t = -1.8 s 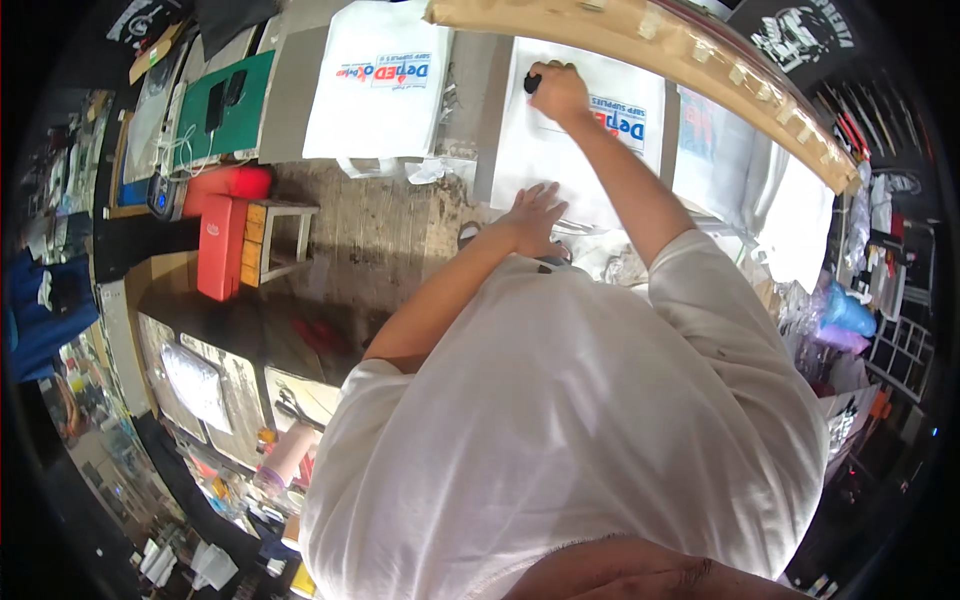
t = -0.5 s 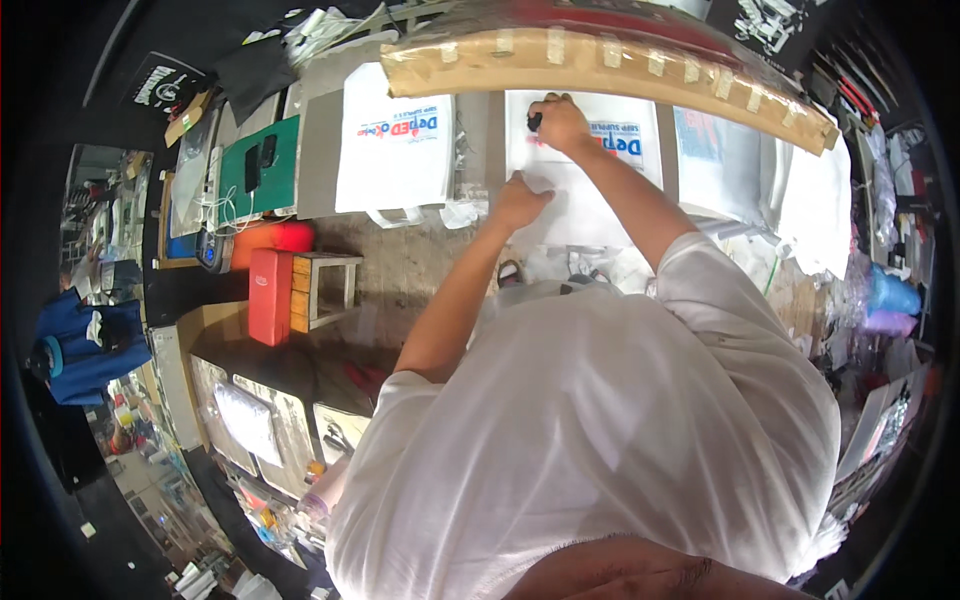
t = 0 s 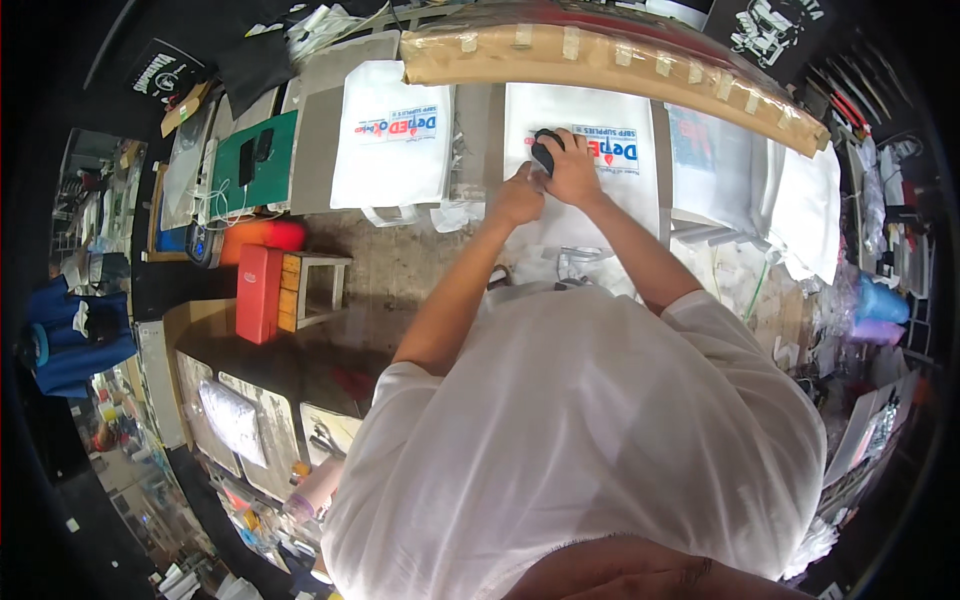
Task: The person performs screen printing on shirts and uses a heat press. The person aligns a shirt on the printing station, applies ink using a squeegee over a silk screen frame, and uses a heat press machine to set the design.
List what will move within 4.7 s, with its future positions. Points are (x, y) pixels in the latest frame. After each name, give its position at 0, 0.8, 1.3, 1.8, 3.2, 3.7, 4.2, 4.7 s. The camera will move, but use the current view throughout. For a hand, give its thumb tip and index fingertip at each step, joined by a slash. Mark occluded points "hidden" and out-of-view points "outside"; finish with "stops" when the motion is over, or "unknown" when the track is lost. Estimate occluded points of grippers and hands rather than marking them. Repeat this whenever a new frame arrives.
black cloth pad: (546, 148) (692, 266) (688, 224) (689, 194) stops
white tote bag: (807, 207) (807, 207) (807, 207) (808, 218) (672, 222) (587, 176) (583, 164) (579, 175)
clear transfer backing film: (588, 148) (683, 205) hidden hidden hidden hidden hidden hidden
left hand: (540, 198)/(521, 163) (557, 191)/(529, 165) (499, 179)/(491, 157) (498, 166)/(483, 153) (620, 221)/(631, 197) (511, 185)/(500, 179) (505, 161)/(492, 159) (505, 170)/(490, 161)
right hand: (547, 170)/(543, 136) (713, 251)/(706, 257) (689, 225)/(682, 211) (761, 230)/(771, 227) (684, 285)/(674, 271) (648, 210)/(655, 213) (641, 197)/(654, 204) (647, 189)/(657, 194)

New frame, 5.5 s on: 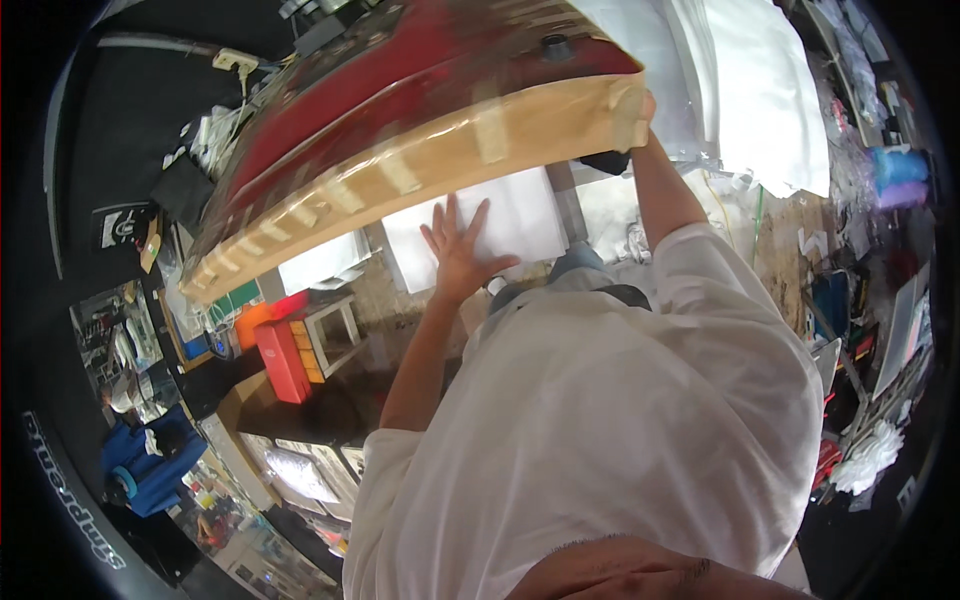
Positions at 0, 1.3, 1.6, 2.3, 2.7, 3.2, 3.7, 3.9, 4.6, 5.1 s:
red heat press platen with handle: (405, 105) (405, 105) (405, 105) (405, 105) (405, 105) (405, 105) (405, 105) (405, 105) (371, 234) (451, 146)
printed logo transfer film: hidden (451, 163) (449, 162) (447, 168) (447, 169) (446, 168) (447, 166) (434, 184) hidden hidden
right hand: (609, 88)/(626, 88) (507, 164)/(507, 154) (508, 176)/(511, 154) (493, 204)/(508, 163) (495, 203)/(506, 164) (495, 204)/(505, 164) (494, 195)/(507, 159) (494, 302)/(506, 260) (272, 439)/(264, 402) (433, 288)/(434, 255)

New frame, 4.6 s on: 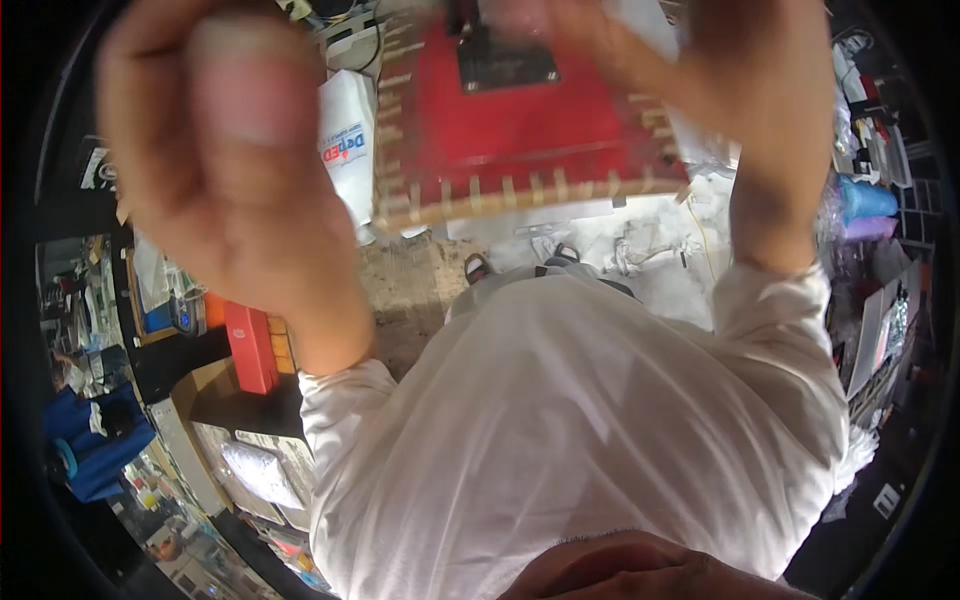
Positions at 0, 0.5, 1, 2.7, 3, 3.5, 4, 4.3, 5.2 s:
left hand: (156, 132)/outside (540, 199)/(533, 145) (536, 205)/(532, 153) (543, 196)/(529, 160) (545, 196)/(530, 162) (551, 198)/(537, 166) (540, 193)/(528, 158) (543, 193)/(531, 160) (514, 68)/(461, 59)
right hand: (527, 156)/(546, 99) (497, 219)/(504, 186) (496, 208)/(502, 172) (516, 198)/(519, 187) (520, 202)/(520, 190) (523, 201)/(524, 189) (516, 196)/(521, 184) (516, 194)/(523, 186) (515, 186)/(525, 182)

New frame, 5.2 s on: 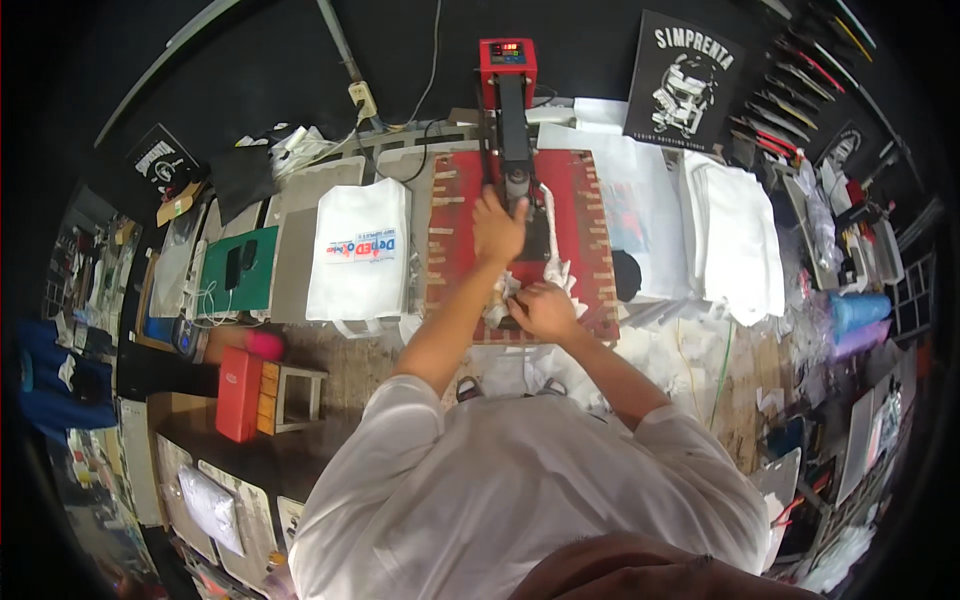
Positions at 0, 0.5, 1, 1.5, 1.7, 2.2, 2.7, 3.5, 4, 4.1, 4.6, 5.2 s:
black cloth pad: (626, 274) (626, 274) (626, 274) (626, 274) (626, 274) (618, 272) (610, 307) (533, 349) (456, 292) (470, 291) (508, 274) (481, 241)
red heat press platen with handle: (521, 243) (522, 241) (522, 243) (527, 247) (538, 243) (524, 223) stops
left hand: (527, 204)/(488, 190) (504, 198)/(488, 201) (510, 211)/(489, 221) (504, 187)/(483, 191) (510, 181)/(485, 186) (480, 377)/(489, 390) (540, 391)/(543, 383) (518, 345)/(535, 336) (508, 370)/(502, 330) stops
right hand: (513, 304)/(522, 303) (502, 314)/(516, 315) (505, 321)/(519, 325) (504, 308)/(514, 308) (506, 309)/(520, 317) (625, 258)/(641, 251) (606, 318)/(609, 300) (532, 373)/(529, 334) (463, 286)/(466, 267) (483, 289)/(484, 273) (518, 285)/(508, 268) (475, 249)/(478, 240)

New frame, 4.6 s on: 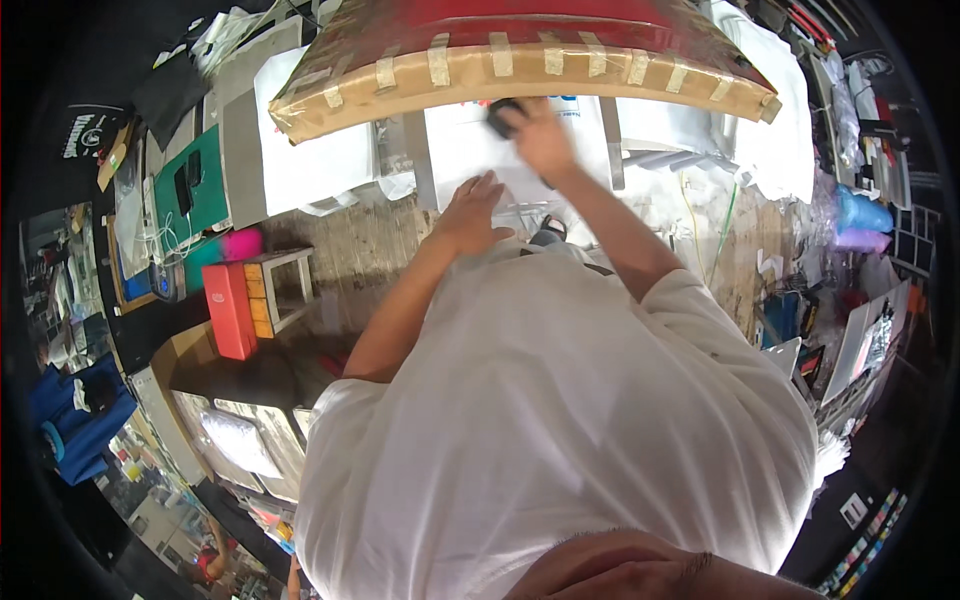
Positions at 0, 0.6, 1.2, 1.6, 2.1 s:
black cloth pad: (506, 117) (468, 80) (553, 77) (457, 95) (502, 88)
printed logo transfer film: (552, 105) (552, 105) (552, 105) (552, 105) (518, 108)
left hand: (509, 233)/(497, 186) (514, 235)/(503, 183) (512, 229)/(500, 178) (462, 145)/(453, 131) (461, 137)/(444, 121)
right hand: (519, 129)/(505, 111) (462, 89)/(464, 79) (541, 79)/(543, 63) (465, 104)/(456, 90) (498, 92)/(502, 70)

